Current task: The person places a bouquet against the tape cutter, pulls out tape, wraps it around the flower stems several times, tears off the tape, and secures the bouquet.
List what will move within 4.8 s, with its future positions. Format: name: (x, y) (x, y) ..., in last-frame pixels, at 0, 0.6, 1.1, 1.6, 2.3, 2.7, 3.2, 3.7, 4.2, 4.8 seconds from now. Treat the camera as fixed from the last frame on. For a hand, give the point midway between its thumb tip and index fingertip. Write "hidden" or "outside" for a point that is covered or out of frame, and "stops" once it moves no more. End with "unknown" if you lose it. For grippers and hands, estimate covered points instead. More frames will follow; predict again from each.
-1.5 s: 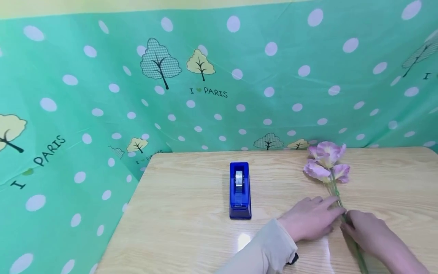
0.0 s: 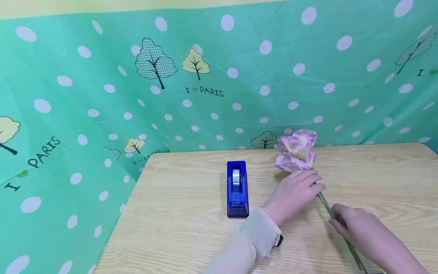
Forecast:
pink and purple flower bouquet: (305, 167) (293, 165) (287, 166) (281, 167) (247, 175) (226, 176) (206, 184) (195, 194) (199, 202) (200, 206)
left hand: (318, 188) (306, 181) (302, 185) (297, 184) (266, 189) (248, 189) (232, 197) (221, 204) (225, 212) (225, 216)
right hand: (332, 225) (330, 225) (332, 223) (326, 222) (302, 214) (284, 210) (266, 212) (258, 218) (259, 222) (260, 224)

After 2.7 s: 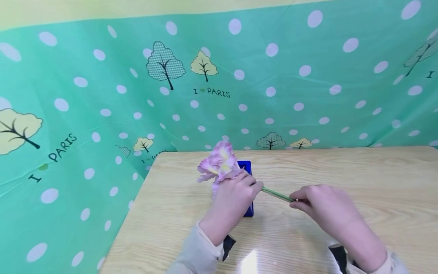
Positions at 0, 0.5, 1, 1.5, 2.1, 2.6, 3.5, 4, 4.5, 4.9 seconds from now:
pink and purple flower bouquet: (231, 174) (212, 182) (202, 191) (205, 199) (206, 203) stops
left hand: (253, 188) (237, 195) (227, 201) (230, 210) (230, 213) stops
right hand: (288, 208) (271, 210) (263, 216) (263, 220) (264, 222) (265, 220) (237, 204) stops

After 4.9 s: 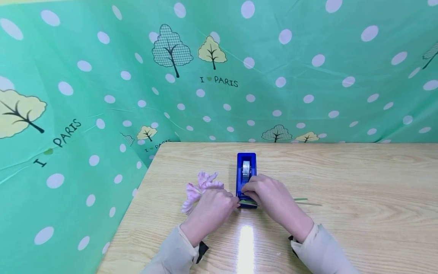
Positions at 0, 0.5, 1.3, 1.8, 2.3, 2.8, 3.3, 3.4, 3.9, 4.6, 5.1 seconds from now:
right hand: (243, 195) (241, 191) (243, 192) (242, 195) (241, 202) (240, 207) (242, 211) (243, 212) (240, 213) (239, 216) (238, 207)

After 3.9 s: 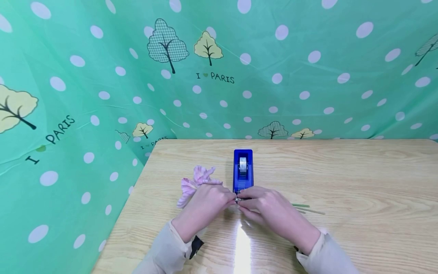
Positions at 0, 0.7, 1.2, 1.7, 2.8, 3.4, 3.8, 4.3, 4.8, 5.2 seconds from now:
left hand: (232, 203) (232, 203) (233, 204) (233, 203) (230, 201) (232, 199) (233, 195) stops
right hand: (237, 209) (236, 212) (235, 203) (236, 202) (236, 203) (237, 203) (239, 200) stops

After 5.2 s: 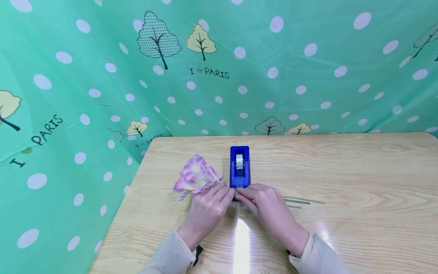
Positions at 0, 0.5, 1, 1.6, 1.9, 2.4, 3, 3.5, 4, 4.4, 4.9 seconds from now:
pink and purple flower bouquet: (207, 183) (207, 190) (208, 192) (207, 196) (206, 195) (206, 194) (206, 193) stops
left hand: (229, 192) (228, 194) (232, 198) (232, 201) (232, 200) (232, 197) (232, 195) (231, 195) (231, 194) (232, 194) (234, 193)
right hand: (235, 196) (233, 200) (237, 198) (237, 199) (236, 200) (237, 197) (236, 199) (239, 201) (242, 202) (242, 200) (240, 198)

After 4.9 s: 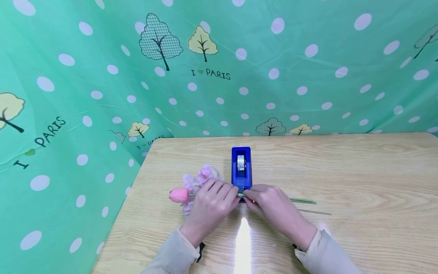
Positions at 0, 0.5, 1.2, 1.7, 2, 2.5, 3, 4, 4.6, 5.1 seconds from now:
pink and purple flower bouquet: (207, 191) (207, 193) (207, 192) (208, 190) (208, 189) (208, 189) (207, 195) (208, 195) (208, 196) (206, 201)
left hand: (236, 193) (237, 194) (234, 193) (235, 192) (235, 195) (236, 196) (234, 202) (234, 202) (231, 198) (235, 209)
right hand: (242, 199) (242, 201) (239, 199) (240, 200) (241, 200) (241, 199) (241, 205) (239, 208) stops

